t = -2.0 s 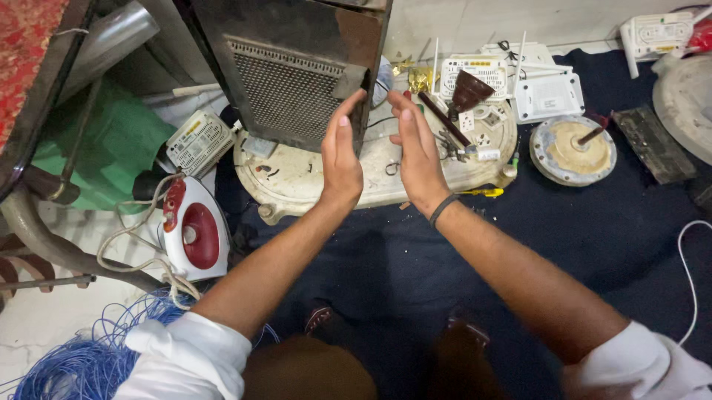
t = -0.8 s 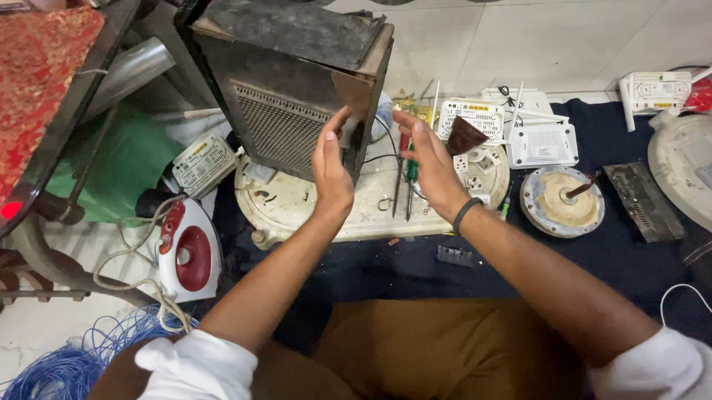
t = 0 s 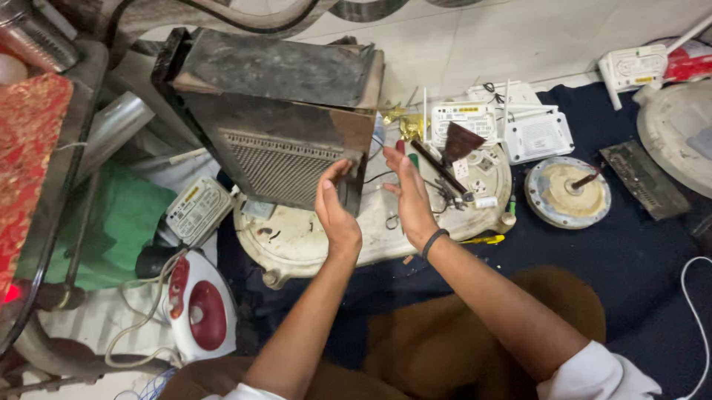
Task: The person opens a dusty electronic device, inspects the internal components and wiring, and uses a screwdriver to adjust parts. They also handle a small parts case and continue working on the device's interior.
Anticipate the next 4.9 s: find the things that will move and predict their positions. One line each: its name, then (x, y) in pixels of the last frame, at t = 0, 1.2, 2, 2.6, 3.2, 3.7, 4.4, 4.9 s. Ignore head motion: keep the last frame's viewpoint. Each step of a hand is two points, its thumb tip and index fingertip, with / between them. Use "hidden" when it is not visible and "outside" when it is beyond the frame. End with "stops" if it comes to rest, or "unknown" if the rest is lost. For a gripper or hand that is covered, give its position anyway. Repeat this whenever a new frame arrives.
left hand: (324, 180)/(344, 162) (298, 198)/(316, 182) (310, 204)/(315, 191) (324, 206)/(318, 194) (325, 209)/(319, 194) (326, 210)/(318, 194) (325, 211)/(319, 194) (320, 211)/(308, 195)
right hand: (409, 159)/(387, 149) (395, 175)/(379, 165) (396, 192)/(383, 184) (389, 199)/(380, 189) stops

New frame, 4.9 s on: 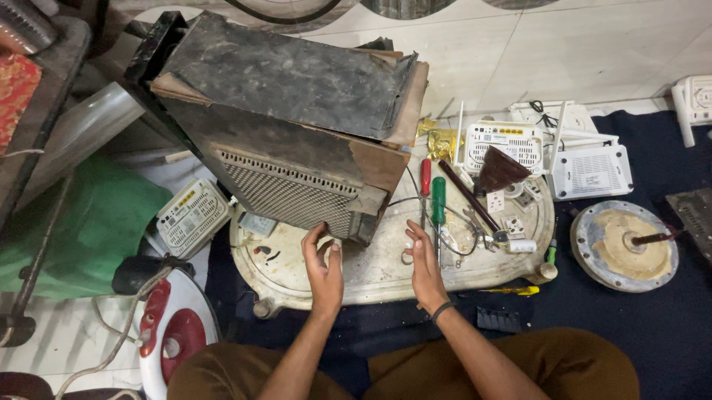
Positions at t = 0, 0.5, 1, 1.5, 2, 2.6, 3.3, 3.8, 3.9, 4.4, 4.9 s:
dusty black wooden speaker box: (287, 131) (287, 131) (287, 131) (287, 131) (286, 137) (293, 141) (306, 124) (317, 171) (316, 180) (315, 177) (335, 259)
left hand: (335, 245)/(322, 224) (334, 246)/(314, 222) (334, 252)/(314, 226) (300, 234)/(266, 215) (195, 158)/(184, 144) (189, 150)/(183, 140) (211, 152)/(201, 146) (190, 196)/(208, 179) (187, 193)/(218, 178) (206, 164)/(244, 179) (222, 215)/(253, 222)
right hand: (420, 240)/(408, 223) (419, 242)/(408, 225) (416, 246)/(408, 227) (388, 255)/(398, 218) (358, 211)/(418, 133) (359, 213)/(409, 147) (390, 172)/(390, 126) (498, 186)/(427, 161) (481, 153)/(423, 175) (424, 149)/(410, 177) (415, 191)/(402, 213)

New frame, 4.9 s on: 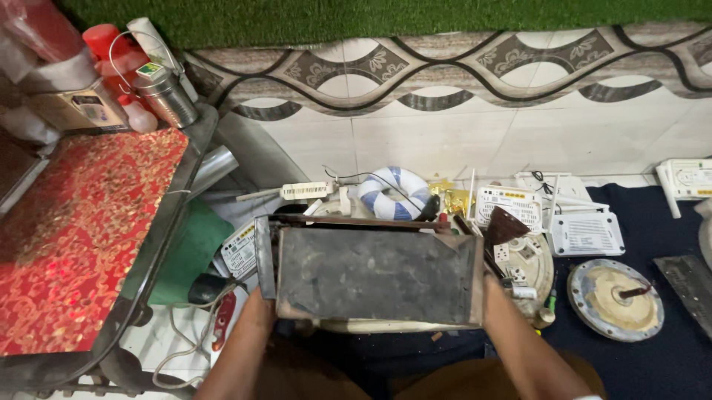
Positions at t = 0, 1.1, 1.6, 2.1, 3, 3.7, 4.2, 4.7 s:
dusty black wooden speaker box: (373, 272) (381, 257) (380, 267) (378, 266) (385, 270) stops
black panel with brown underside: hidden (389, 222) (386, 229) (384, 229) (396, 228) (423, 214) (422, 210) (459, 204)
left hand: (292, 233)/(310, 240) (301, 266)/(312, 269) (303, 249)/(316, 255) (299, 249)/(307, 241) (359, 273)/(372, 284) (368, 313)/(383, 276) (374, 283)/(370, 261) (438, 268)/(429, 239)
right hand: (435, 226)/(423, 243) (428, 247)/(417, 261) (447, 257)/(429, 265) (454, 268)/(445, 256) (457, 275)/(449, 256) (507, 272)/(494, 260) (487, 271)/(481, 259) (502, 268)/(516, 244)

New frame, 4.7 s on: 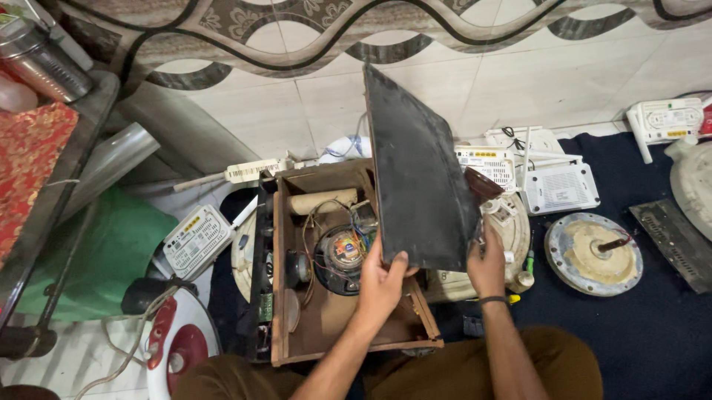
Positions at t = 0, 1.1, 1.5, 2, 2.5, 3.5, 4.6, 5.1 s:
black panel with brown underside: (421, 178) (490, 178) (503, 191) (501, 191) (494, 193) stops
narrow wooden panel with green circuit board: (416, 296) (416, 296) (416, 296) (416, 296) (416, 296) (388, 258) stops
left hand: (404, 255)/(391, 222) (415, 281)/(410, 252) (371, 279)/(371, 260) (373, 281)/(363, 258) (379, 286)/(363, 261) (379, 286)/(368, 255) (369, 280)/(360, 249) (350, 217)/(346, 188)
right hand: (478, 246)/(491, 217) (500, 232)/(507, 232) (516, 234)/(519, 231) (510, 233)/(566, 249) (461, 234)/(492, 224) (393, 268)/(400, 244) (372, 225)/(388, 207) (367, 221)/(381, 213)

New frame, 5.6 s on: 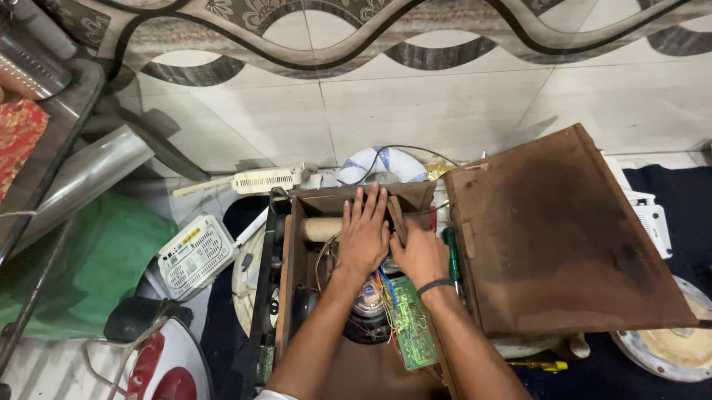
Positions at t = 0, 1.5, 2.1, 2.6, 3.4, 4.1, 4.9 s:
narrow wooden panel with green circuit board: (423, 306) (446, 302) (438, 301) stops
bundle of thin colored wires: (324, 258) (324, 258) (324, 258) (330, 296) stops
left hand: (386, 225)/(382, 190) (378, 247)/(376, 213) (353, 351)/(370, 311) (347, 335)/(351, 318) (361, 338)/(356, 326) stops
right hand: (394, 235)/(405, 226) (432, 246)/(452, 220) (401, 325)/(398, 307) (382, 355)/(380, 341) stops

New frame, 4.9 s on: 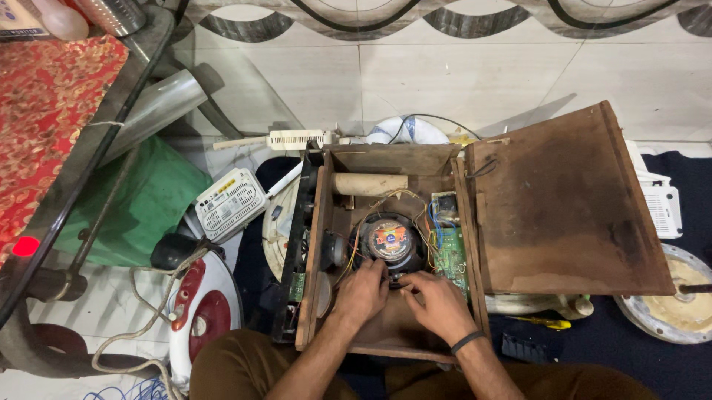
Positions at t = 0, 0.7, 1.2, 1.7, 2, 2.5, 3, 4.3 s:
bundle of thin colored wires: (357, 243) (358, 244) (359, 243) (359, 244) (359, 244) (358, 243) (358, 243) (409, 269)
left hand: (385, 284)/(381, 272) (387, 285)/(383, 273) (388, 285)/(384, 272) (388, 285)/(384, 271) (388, 284)/(385, 269) (388, 285)/(385, 270) (388, 284)/(385, 270) (406, 306)/(401, 303)
right hand: (404, 293)/(403, 283) (405, 291)/(403, 282) (406, 291)/(405, 282) (406, 292)/(404, 282) (406, 292)/(403, 280) (406, 291)/(404, 281) (407, 290)/(403, 280) (413, 271)/(419, 238)

